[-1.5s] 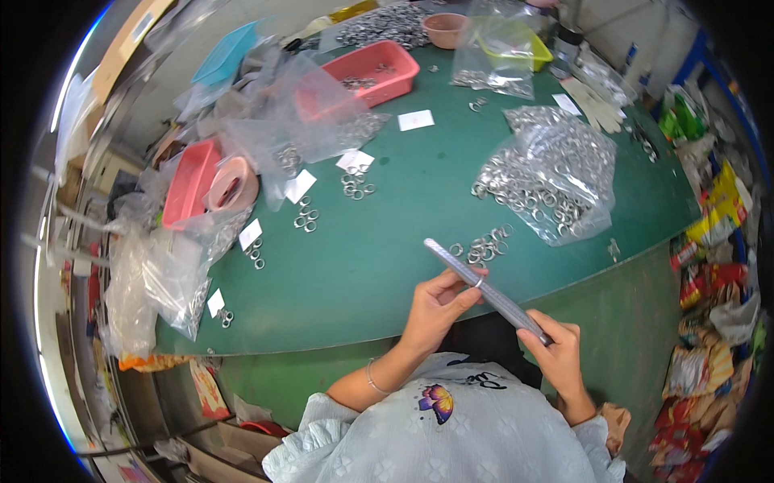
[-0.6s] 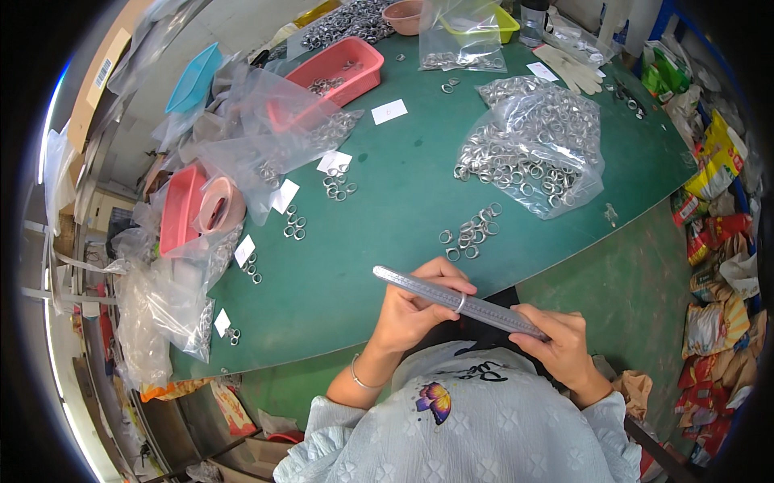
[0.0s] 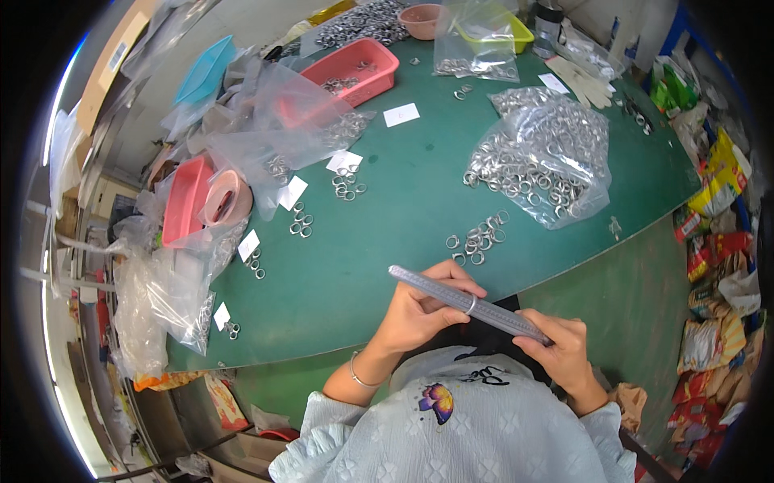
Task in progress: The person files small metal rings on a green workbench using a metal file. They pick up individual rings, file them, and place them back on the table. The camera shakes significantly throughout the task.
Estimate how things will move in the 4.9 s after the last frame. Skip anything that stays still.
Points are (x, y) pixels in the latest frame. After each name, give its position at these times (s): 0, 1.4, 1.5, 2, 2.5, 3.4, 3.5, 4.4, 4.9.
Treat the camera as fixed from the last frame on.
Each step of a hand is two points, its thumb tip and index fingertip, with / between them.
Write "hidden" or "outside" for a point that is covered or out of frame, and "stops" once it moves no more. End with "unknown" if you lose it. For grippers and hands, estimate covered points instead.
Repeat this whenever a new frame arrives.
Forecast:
tapered metal rod (file / ring mandrel): (469, 304) (534, 255) (538, 254) (502, 251) (495, 254) (397, 231) (398, 226) (493, 215) (553, 226)
small silver ring: (472, 304) hidden hidden hidden (235, 331) (365, 296) (394, 299) hidden hidden
left hand: (473, 322)/(481, 295) (375, 272)/(363, 261) (371, 275)/(359, 265) (244, 349)/(238, 346) (233, 328)/(234, 335) (353, 299)/(363, 301) (383, 300)/(392, 303) (368, 119)/(377, 121) (443, 230)/(442, 214)
right hand: (512, 341)/(521, 313) (554, 296)/(551, 288) (555, 299)/(552, 290) (523, 298)/(523, 284) (515, 292)/(518, 278) (419, 310)/(415, 297) (410, 304)/(407, 298) (492, 275)/(488, 280) (543, 283)/(538, 285)

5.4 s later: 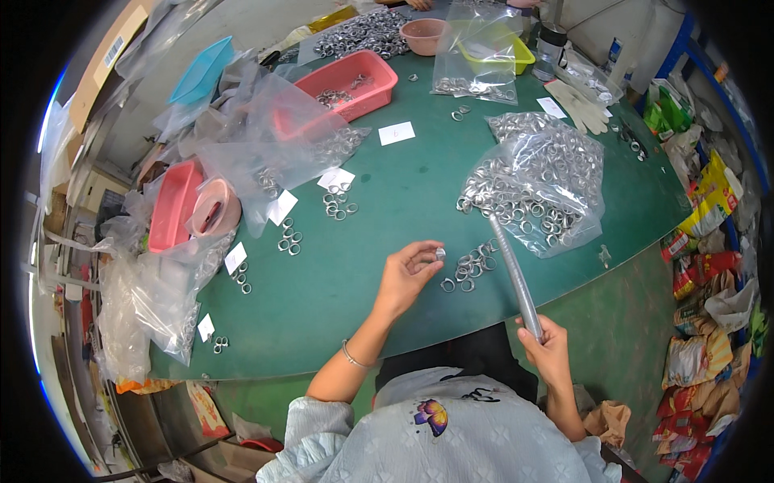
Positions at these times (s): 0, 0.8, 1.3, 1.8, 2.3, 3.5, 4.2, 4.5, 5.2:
tapered metal rod (file / ring mandrel): (518, 278) (483, 311) (469, 319) (457, 335) (455, 344) (477, 305) (482, 306) (508, 296) (519, 290)
small silver ring: (440, 252) (452, 295) (466, 317) (459, 336) (457, 346) (299, 308) (342, 232) (342, 225) (342, 225)
left hand: (442, 266)/(441, 243) (446, 309)/(437, 276) (465, 329)/(467, 311) (457, 351)/(463, 326) (457, 362)/(464, 335) (308, 307)/(302, 303) (349, 235)/(337, 226) (365, 235)/(345, 223) (455, 257)/(448, 231)
right hand: (518, 331)/(517, 325) (507, 357)/(513, 340) (503, 360)/(509, 343) (498, 368)/(508, 345) (498, 367)/(506, 346) (500, 340)/(505, 326) (503, 342)/(511, 333) (521, 336)/(528, 329) (528, 333)/(533, 323)

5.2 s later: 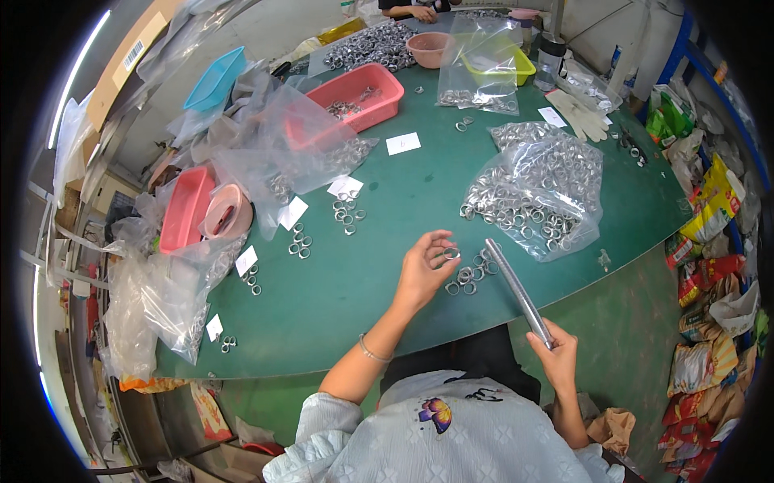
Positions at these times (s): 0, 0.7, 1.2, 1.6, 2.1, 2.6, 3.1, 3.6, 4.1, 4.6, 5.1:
tapered metal rod (file / ring mandrel): (520, 293) (495, 322) (480, 330) (475, 336) (467, 336) (462, 341) (468, 320) (501, 297) (530, 287) (545, 281) (531, 304)
small silver ring: (451, 254) (443, 289) (483, 331) (499, 348) (491, 351) (486, 354) (490, 331) (429, 234) (456, 129) hidden hidden
left hand: (458, 261)/(452, 236) (451, 307)/(456, 274) (476, 352)/(489, 320) (491, 359)/(498, 331) (491, 366)/(500, 337) (487, 373)/(496, 344) (491, 341)/(494, 322) (439, 240)/(433, 226) (465, 138)/(450, 120) (491, 261)/(486, 244) (489, 260)/(489, 228)
right hand: (529, 335)/(534, 325) (520, 357)/(526, 339) (513, 364)/(519, 344) (510, 372)/(518, 348) (505, 373)/(516, 349) (502, 373)/(512, 350) (504, 358)/(513, 333) (524, 336)/(529, 325) (541, 326)/(548, 318) (550, 321)/(555, 312) (542, 345)/(547, 334)

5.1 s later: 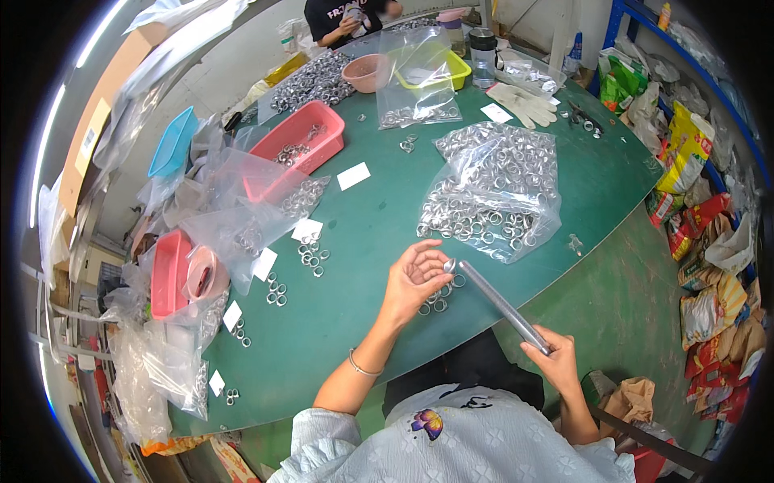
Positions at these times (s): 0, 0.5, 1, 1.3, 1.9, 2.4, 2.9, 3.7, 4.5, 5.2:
tapered metal rod (file / ring mandrel): (505, 308) (471, 339) (461, 349) (459, 355) (454, 351) (473, 324) (470, 315) (503, 288) (462, 327) (446, 360)
small silver ring: (450, 266) (486, 346) (483, 357) (481, 362) (475, 357) (406, 301) (339, 316) (281, 311) stops
small silver ring: hidden hidden hidden hidden hidden hidden hidden (424, 309) (382, 320) (394, 366)
left hand: (450, 276)/(444, 245) (485, 359)/(489, 331) (484, 370)/(486, 342) (481, 378)/(488, 348) (475, 369)/(482, 343) (393, 298)/(410, 289) (333, 312)/(340, 309) (396, 315)/(382, 291) (374, 318)/(381, 305) (391, 368)/(385, 347)
right hand: (524, 345)/(528, 333) (510, 368)/(515, 348) (507, 378)/(515, 351) (506, 383)/(511, 357) (501, 378)/(505, 354) (507, 357)/(510, 340) (499, 350)/(503, 346) (518, 331)/(519, 321) (492, 362)/(491, 344) (488, 383)/(485, 364)

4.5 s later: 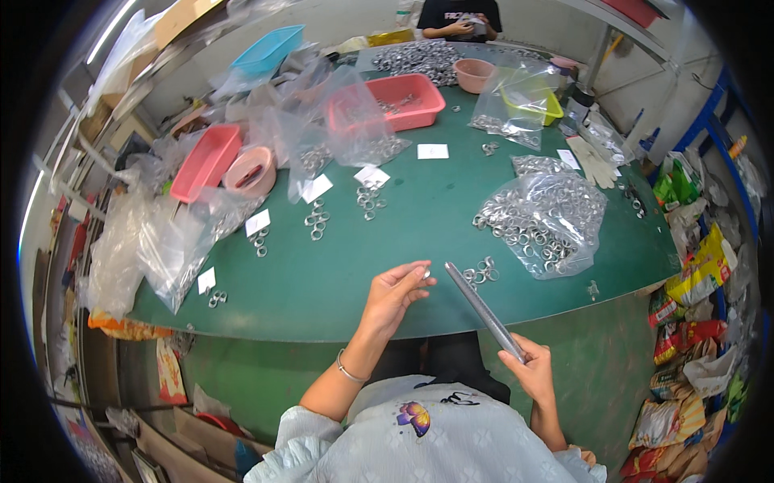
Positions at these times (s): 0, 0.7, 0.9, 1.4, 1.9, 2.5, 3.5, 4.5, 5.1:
tapered metal rod (file / ring mandrel): (486, 313) (466, 334) (476, 332) (483, 323) (454, 307) (451, 316) (497, 308) (471, 302) (520, 289)
small silver ring: (426, 274) (432, 313) (426, 295) (424, 270) (453, 300) (454, 309) (431, 264) (245, 297) (229, 297)
left hand: (419, 269)/(427, 262) (426, 315)/(428, 294) (425, 302)/(426, 282) (412, 270)/(431, 266) (450, 311)/(460, 293) (452, 324)/(459, 302) (417, 255)/(432, 262) (250, 298)/(245, 291) (369, 267)/(370, 257)
right hand: (500, 353)/(503, 338) (493, 369)/(498, 350) (499, 370)/(505, 350) (502, 366)/(507, 352) (478, 353)/(489, 335) (485, 358)/(495, 332) (504, 356)/(505, 341) (485, 344)/(487, 330) (518, 337)/(518, 327)

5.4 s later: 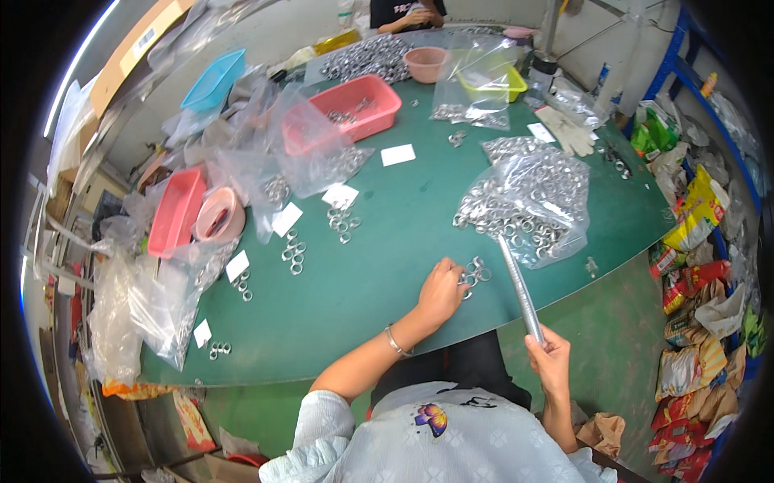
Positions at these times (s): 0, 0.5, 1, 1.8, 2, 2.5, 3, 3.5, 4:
tapered metal rod (file / ring mandrel): (522, 291) (508, 290) (494, 313) (489, 326) (481, 330) (492, 320) (506, 323) (517, 331) (506, 337)
small silver ring: hidden (447, 263) (441, 267) (479, 317) (481, 317) (486, 317) (498, 319) (531, 341) (519, 346)
left hand: (465, 283)/(464, 270) (451, 266)/(445, 257) (433, 259)/(449, 258) (478, 332)/(482, 306) (471, 330)/(475, 308) (490, 326)/(493, 311) (498, 327)/(507, 306) (529, 356)/(539, 331) (517, 360)/(529, 333)
right hand: (527, 337)/(526, 324) (519, 337)/(517, 325) (514, 357)/(517, 341) (512, 366)/(517, 345) (508, 371)/(515, 347) (513, 363)/(518, 350) (525, 366)/(531, 351) (537, 373)/(549, 352) (530, 380)/(543, 356)

